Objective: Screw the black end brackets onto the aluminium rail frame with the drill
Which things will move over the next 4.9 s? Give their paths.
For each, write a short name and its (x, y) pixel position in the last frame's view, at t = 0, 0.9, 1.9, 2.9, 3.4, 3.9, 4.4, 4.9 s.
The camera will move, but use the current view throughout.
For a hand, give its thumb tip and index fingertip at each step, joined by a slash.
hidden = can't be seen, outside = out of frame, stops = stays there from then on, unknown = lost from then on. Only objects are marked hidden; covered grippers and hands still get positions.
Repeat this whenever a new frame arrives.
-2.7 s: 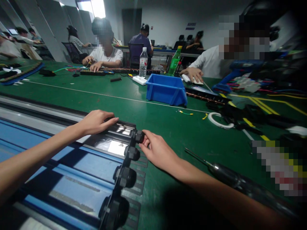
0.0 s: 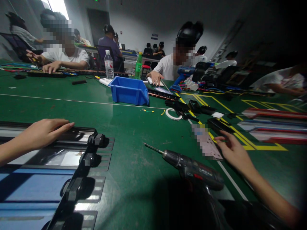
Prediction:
right hand: (217, 140)/(220, 132) (210, 138)/(218, 132) (211, 141)/(213, 133) (222, 137)/(219, 133) (218, 137)/(218, 131) (220, 137)/(216, 133) stops

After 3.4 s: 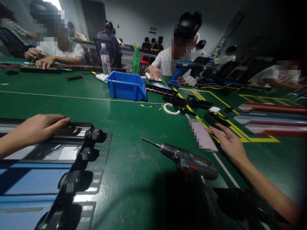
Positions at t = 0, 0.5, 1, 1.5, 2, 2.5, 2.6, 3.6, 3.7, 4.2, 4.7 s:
right hand: (213, 130)/(214, 124) (215, 130)/(212, 126) (214, 131)/(213, 125) (213, 131)/(211, 126) (213, 131)/(209, 129) (215, 130)/(214, 124) (218, 130)/(213, 127) (225, 129)/(214, 132) (226, 129)/(215, 132) (222, 130)/(212, 132) (210, 125)/(210, 118)

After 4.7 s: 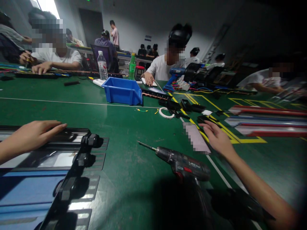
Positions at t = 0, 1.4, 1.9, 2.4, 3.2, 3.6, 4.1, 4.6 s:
right hand: (203, 128)/(203, 122) (214, 148)/(212, 142) (207, 140)/(210, 128) (211, 140)/(215, 133) (205, 150)/(210, 134) (203, 145)/(209, 134) (203, 148)/(204, 134) (196, 149)/(207, 132)

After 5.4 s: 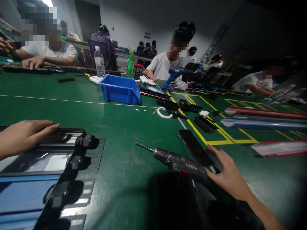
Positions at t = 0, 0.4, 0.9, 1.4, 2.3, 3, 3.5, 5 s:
black and red cordless drill: (184, 171) (184, 171) (184, 171) (184, 172) (285, 113) (152, 151) (154, 147) (133, 149)
left hand: (54, 129)/(56, 127) (56, 128)/(58, 128) (61, 127)/(61, 128) unknown
right hand: (201, 164)/(209, 145) (204, 166)/(208, 148) (222, 165)/(225, 149) (177, 184)/(191, 203) outside/(221, 116) (155, 147)/(145, 164) (156, 144)/(143, 144) (131, 174)/(139, 180)

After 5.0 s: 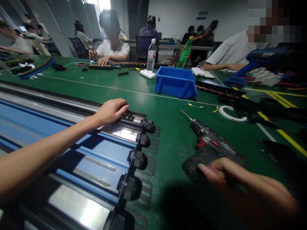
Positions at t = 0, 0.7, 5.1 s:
long black aluminium rail: (46, 95) (46, 95) (98, 97)
left hand: (128, 107)/(127, 110) (125, 121)/(125, 119) (90, 87)/(85, 86)
right hand: (203, 169)/(213, 180) (158, 139)/(161, 142) (164, 120)/(163, 104)

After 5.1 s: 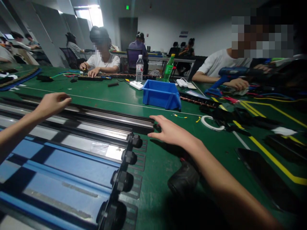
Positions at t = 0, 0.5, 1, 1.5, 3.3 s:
long black aluminium rail: (84, 111) (84, 111) (79, 110) (79, 110) (74, 109)
left hand: (75, 102)/(70, 100) (91, 116)/(91, 116) (86, 114)/(84, 115) stops
right hand: (149, 135)/(148, 118) (146, 134)/(148, 124) (148, 136)/(144, 119) (147, 142)/(146, 118) outside

